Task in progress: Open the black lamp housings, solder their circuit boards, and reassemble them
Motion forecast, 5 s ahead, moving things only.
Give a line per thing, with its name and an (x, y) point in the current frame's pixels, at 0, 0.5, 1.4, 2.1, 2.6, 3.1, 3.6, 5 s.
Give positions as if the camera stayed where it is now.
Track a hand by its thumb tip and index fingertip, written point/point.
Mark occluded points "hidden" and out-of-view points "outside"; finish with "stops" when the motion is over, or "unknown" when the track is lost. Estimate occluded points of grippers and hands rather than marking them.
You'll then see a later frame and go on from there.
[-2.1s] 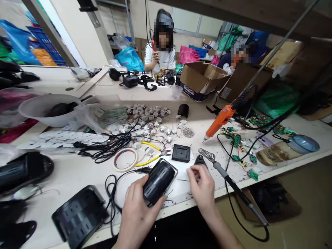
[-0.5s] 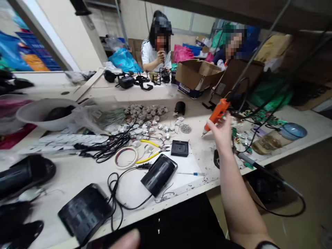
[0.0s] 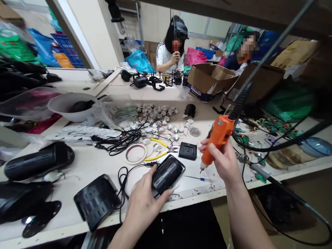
black lamp housing body: (168, 178) (172, 182) (169, 184) (170, 184) (174, 180) (175, 177) (177, 177) (166, 187)
curved black housing cover: (167, 174) (171, 179) (168, 181) (169, 180) (175, 176) (175, 173) (178, 174) (167, 184)
orange electric screwdriver: (217, 140) (216, 146) (228, 148) (222, 155) (204, 166) (210, 166) (217, 165) (187, 153)
left hand: (167, 187)/(155, 167) (170, 192)/(162, 172) (168, 196)/(156, 171) (167, 198)/(161, 174) (178, 185)/(169, 169) (178, 177)/(171, 170) (181, 180)/(172, 173) (168, 195)/(159, 172)
right hand: (211, 144)/(212, 133) (239, 152)/(203, 138) (256, 164)/(208, 149) (253, 179)/(204, 151) (231, 194)/(187, 164) unknown

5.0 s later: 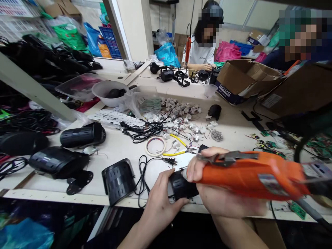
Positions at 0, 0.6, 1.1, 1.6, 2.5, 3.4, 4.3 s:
black lamp housing body: (181, 187) (175, 188) (185, 183) (180, 183) (185, 178) (183, 179) (184, 176)
curved black housing cover: (182, 183) (178, 186) (186, 178) (182, 178) (185, 174) (184, 175) (201, 140)
orange electric screwdriver: hidden (186, 175) hidden hidden hidden (276, 135) (276, 135)
right hand: (285, 206)/(209, 155) (213, 196)/(183, 161) unknown

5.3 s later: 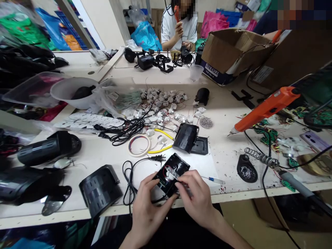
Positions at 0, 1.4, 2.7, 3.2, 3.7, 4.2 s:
left hand: (170, 192)/(159, 182) (168, 195)/(155, 187) (174, 190)/(160, 184) (174, 190)/(159, 182) (172, 195)/(158, 188) (167, 193)/(158, 189)
right hand: (182, 181)/(177, 181) (177, 186)/(172, 189) (167, 168)/(165, 173) (183, 179)/(177, 183) (186, 179)/(180, 181) (174, 189)/(162, 181)

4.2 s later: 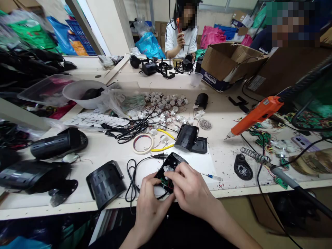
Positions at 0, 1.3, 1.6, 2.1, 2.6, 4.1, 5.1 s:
green circuit board with power cord: (164, 183) (171, 180) (167, 183) (168, 183) (167, 183) (160, 177) (157, 189)
round disc and motor assembly: (169, 169) (176, 169) (175, 169) (175, 168) (176, 169) (177, 166) (172, 166)
left hand: (169, 187)/(160, 183) (172, 185)/(164, 176) (167, 187)/(164, 176) (170, 187)/(165, 177) (170, 187)/(165, 176) (160, 172)/(159, 179) (156, 182)/(163, 180)
right hand: (176, 181)/(165, 174) (180, 177)/(178, 185) (174, 190)/(170, 189) (176, 189)/(172, 189) (176, 190)/(170, 186) (185, 168)/(183, 175) (187, 176)/(186, 177)

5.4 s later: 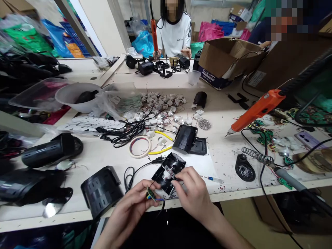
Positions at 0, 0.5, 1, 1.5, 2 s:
green circuit board with power cord: (151, 194) (153, 199) (148, 186) (146, 200) (156, 224)
round disc and motor assembly: (169, 172) (171, 170) (166, 158) (162, 155) (168, 175)
left hand: (149, 190)/(155, 190) (150, 196)/(154, 195) (141, 185)/(146, 181) (148, 208)/(151, 185) (157, 230)/(166, 209)
right hand: (177, 180)/(175, 180) (180, 183)/(173, 179) (180, 169)/(171, 167) (178, 167)/(168, 163) (182, 176)/(175, 179)

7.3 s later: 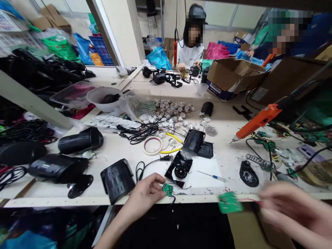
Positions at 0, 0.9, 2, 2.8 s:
black lamp housing body: (179, 169) (179, 169) (179, 169) (170, 172)
green circuit board with power cord: (168, 190) hidden (170, 191) (157, 193)
green circuit board with red wire: (229, 203) (172, 177) (154, 167) (149, 158)
round disc and motor assembly: (181, 172) (181, 172) (181, 172) (159, 152)
left hand: (166, 191)/(164, 183) (175, 189)/(165, 176) (172, 191)/(160, 171) (154, 186)/(156, 162)
right hand: (242, 207)/(241, 195) (177, 209)/(174, 221) (184, 180)/(180, 161) (166, 159)/(163, 142)

